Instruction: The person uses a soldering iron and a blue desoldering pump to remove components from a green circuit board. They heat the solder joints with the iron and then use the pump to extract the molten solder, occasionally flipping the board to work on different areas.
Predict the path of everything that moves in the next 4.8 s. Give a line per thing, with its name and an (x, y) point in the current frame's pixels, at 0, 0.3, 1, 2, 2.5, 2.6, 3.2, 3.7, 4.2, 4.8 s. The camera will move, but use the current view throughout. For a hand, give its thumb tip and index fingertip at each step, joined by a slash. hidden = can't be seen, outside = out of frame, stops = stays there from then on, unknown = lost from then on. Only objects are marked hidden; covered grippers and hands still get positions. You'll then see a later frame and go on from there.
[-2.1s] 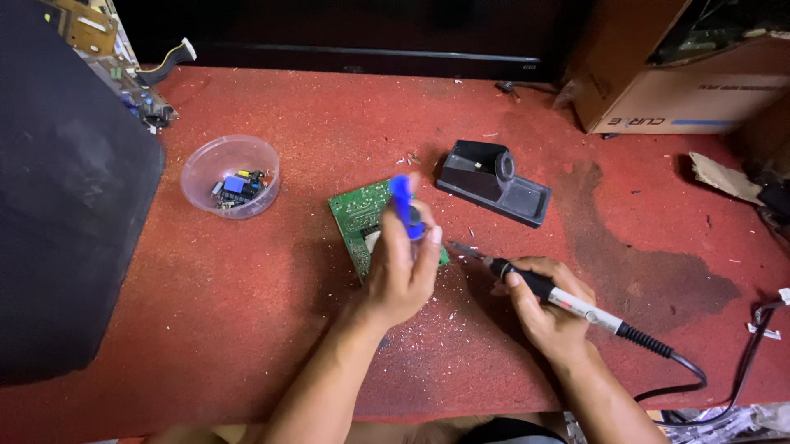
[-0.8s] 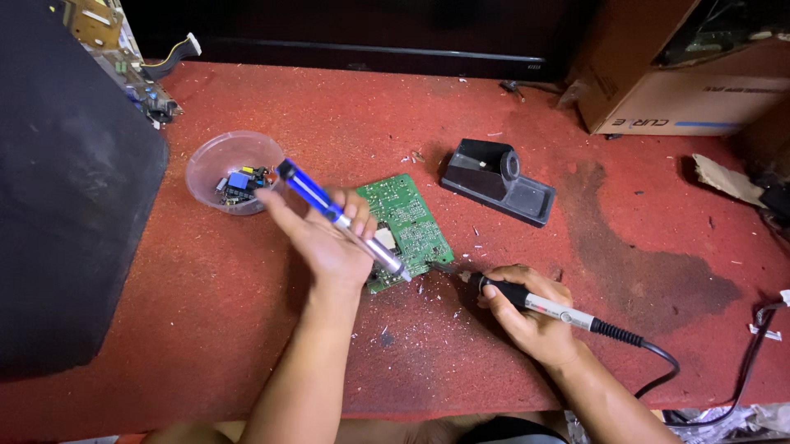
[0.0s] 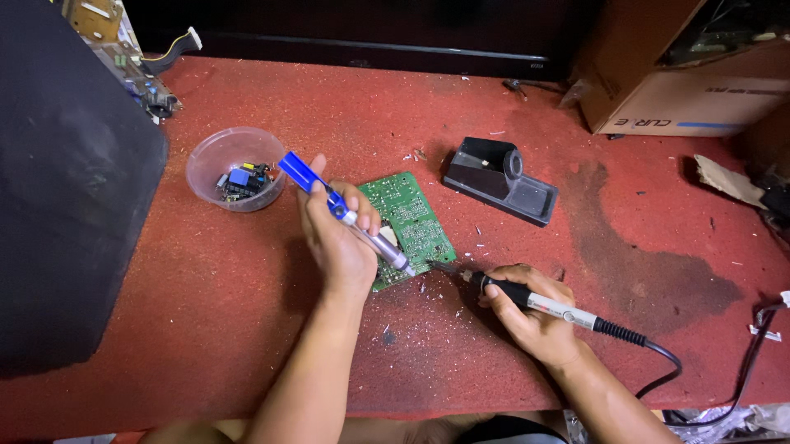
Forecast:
black and white soldering iron: (531, 300) (528, 304) (522, 306) (540, 276) (542, 273) (541, 274) (540, 266) (539, 251) (542, 274) (524, 316)
blue and silver desoldering pump: (349, 217) (354, 214) (365, 213) stops
left hand: (319, 185)/(323, 162) (328, 191)/(332, 167) (345, 194)/(356, 169) stops
right hand: (486, 287)/(489, 279) (487, 288)/(489, 278) (484, 295)/(484, 283) (487, 269)/(485, 261) (488, 265)/(486, 257) (486, 265)/(485, 259) (491, 257)/(488, 254) (503, 244)/(499, 245) (493, 265)/(493, 255) (485, 299)/(486, 287)

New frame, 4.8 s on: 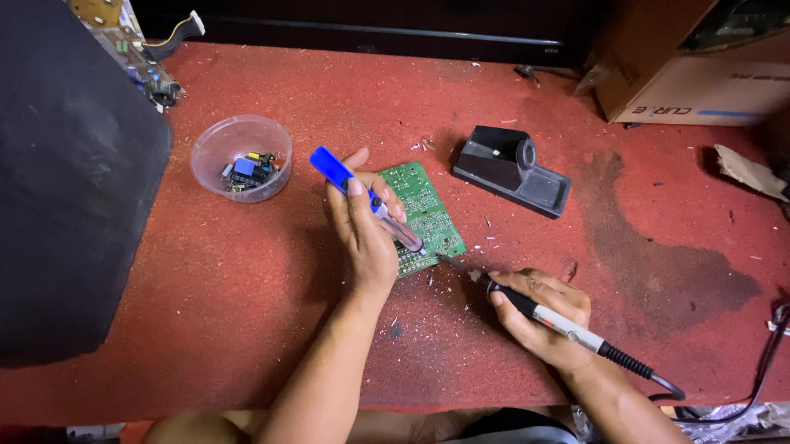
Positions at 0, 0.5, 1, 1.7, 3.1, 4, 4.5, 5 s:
black and white soldering iron: (536, 311) (521, 326) (517, 331) (524, 327) (543, 294) (550, 272) (551, 273) (548, 282)
blue and silver desoldering pump: (374, 205) (374, 205) (364, 213) (376, 206) (346, 213) (358, 208) (365, 204) (365, 204)
left hand: (353, 184)/(365, 159) (353, 184)/(366, 160) (303, 183)/(365, 187) (338, 192)/(375, 179) (262, 183)/(338, 206) (332, 176)/(333, 153) (338, 179)/(344, 155) (338, 180)/(345, 157)
right hand: (495, 293)/(496, 281) (482, 311)/(485, 288) (479, 310)/(482, 290) (486, 307)/(490, 288) (499, 281)/(500, 267) (494, 263)/(500, 257) (493, 262)/(499, 256) (488, 273)/(496, 263)

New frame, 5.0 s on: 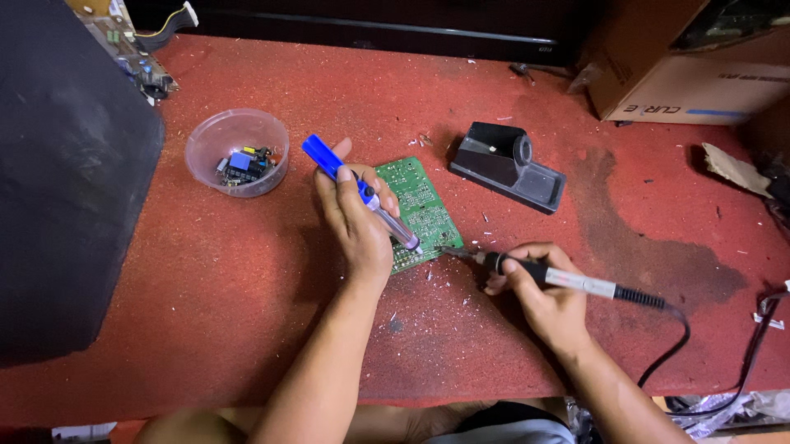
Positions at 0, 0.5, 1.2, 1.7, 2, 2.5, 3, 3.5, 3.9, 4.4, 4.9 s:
black and white soldering iron: (547, 275) (537, 296) (537, 297) (565, 287) (586, 284) (545, 281) (543, 280) (547, 274) (547, 278) stops
blue and silver desoldering pump: (368, 197) (369, 197) (374, 198) (399, 185) (472, 197) (367, 188) (352, 207) (363, 198) (360, 196) (360, 192) (372, 193)
left hand: (341, 172)/(348, 150) (343, 172)/(349, 149) (345, 176)/(356, 151) (424, 190)/(415, 159) (483, 204)/(469, 149) (366, 161)/(348, 134) (296, 160)/(346, 162) (338, 159)/(344, 162) (336, 160)/(338, 157) (340, 165)/(336, 142) (354, 171)/(347, 141)
right hand: (487, 266)/(496, 257) (497, 279)/(502, 269) (497, 280)/(502, 270) (522, 266)/(533, 257) (547, 257)/(560, 249) (493, 269)/(501, 260) (493, 268)/(499, 259) (493, 263)/(499, 255) (491, 267)/(498, 259) stops

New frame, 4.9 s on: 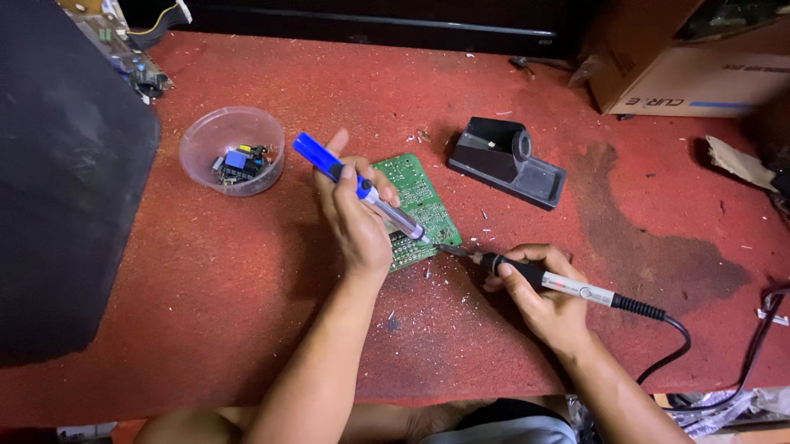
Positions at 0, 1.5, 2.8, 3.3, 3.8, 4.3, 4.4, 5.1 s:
black and white soldering iron: (544, 279) (544, 276) (523, 268) (507, 245) (499, 239) (513, 231) (506, 232) (489, 230)
blue and silver desoldering pump: (367, 191) (350, 198) (357, 278) (377, 282) (381, 264) (387, 268) (382, 266) (368, 256)
green circuit board: (404, 211) (404, 211) (403, 213) (420, 216) (414, 210) (417, 209) (414, 208) (406, 205)
left hand: (348, 169)/(342, 138) (272, 165)/(348, 160) (400, 273)/(395, 268) (419, 258)/(421, 257) (406, 244)/(407, 248) (418, 246)/(420, 247) (412, 240)/(411, 247) (406, 225)/(384, 239)
right hand: (492, 267)/(498, 259) (488, 265)/(495, 258) (480, 266)/(491, 232) (453, 238)/(494, 205) (447, 231)/(483, 204) (453, 222)/(495, 198) (445, 225)/(491, 200) (434, 222)/(479, 197)

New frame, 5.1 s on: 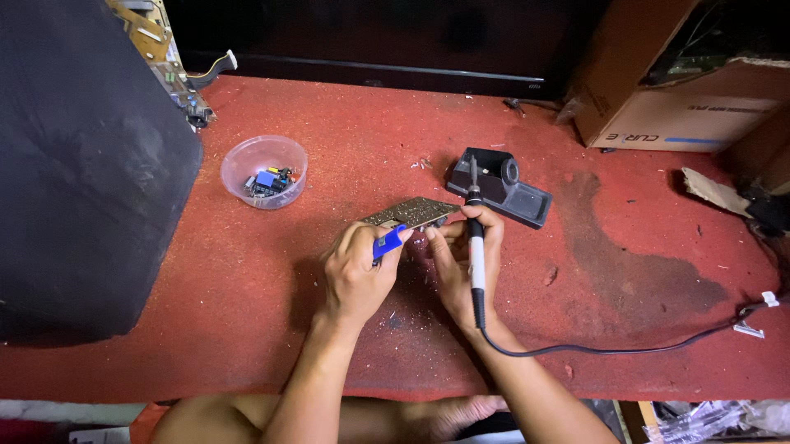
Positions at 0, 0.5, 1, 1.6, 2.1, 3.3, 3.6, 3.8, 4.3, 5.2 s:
black and white soldering iron: (475, 238) (490, 253) (593, 253) (493, 234) (493, 240) (562, 247) (547, 231) (543, 237) (537, 250) (533, 236)
blue and silver desoldering pump: (373, 255) (383, 276) (382, 275) (362, 267) (396, 273) stops
green circuit board: (406, 216) (408, 227) (409, 226) (402, 216) (401, 219) (397, 234) stops
left hand: (404, 230)/(386, 240) (409, 252)/(397, 262) (413, 253)/(395, 256) (408, 239)/(367, 234) (419, 249)/(406, 248) (419, 261)/(420, 261) (420, 265)/(419, 261) (414, 263)/(411, 257) stops
right hand: (429, 230)/(466, 210) (440, 249)/(476, 227) (586, 235)/(560, 217) (463, 217)/(477, 189) (463, 221)/(479, 194) (531, 230)/(518, 220) (513, 217)/(506, 216) (517, 224)/(509, 225) (510, 239)/(505, 235) (504, 228)/(500, 226)

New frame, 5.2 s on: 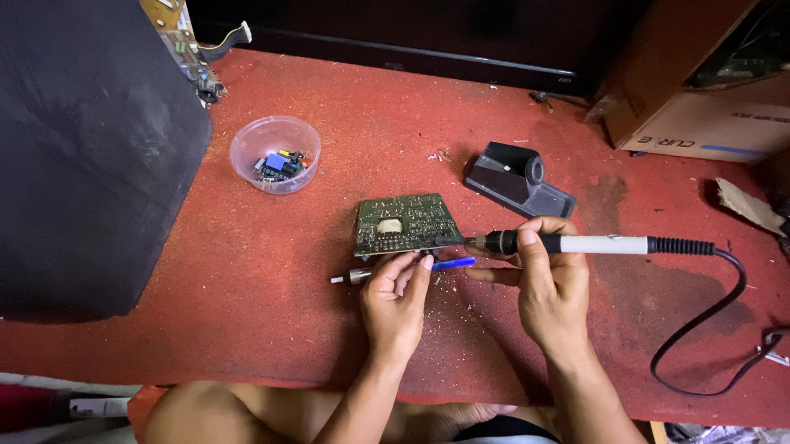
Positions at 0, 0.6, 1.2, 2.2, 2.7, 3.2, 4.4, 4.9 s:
black and white soldering iron: (560, 243) (555, 234) (560, 239) (559, 240) (560, 263) (565, 282) (544, 309) (533, 319)
small dark electronic component: hidden hidden hidden (433, 258) (445, 296) (403, 283) (430, 262) (434, 259)
left hand: (430, 262)/(423, 252) (433, 264)/(425, 256) (431, 263)/(422, 261) (441, 270)/(430, 270) (447, 304)/(439, 300) (411, 290)/(397, 287) (425, 265)/(424, 264) (431, 265)/(429, 263)
right hand: (529, 232)/(524, 230) (519, 226)/(513, 222) (527, 231)/(520, 228) (526, 229)/(522, 230) (533, 253)/(529, 249) (542, 272)/(538, 265) (509, 295)/(521, 286) (499, 302)/(508, 293)

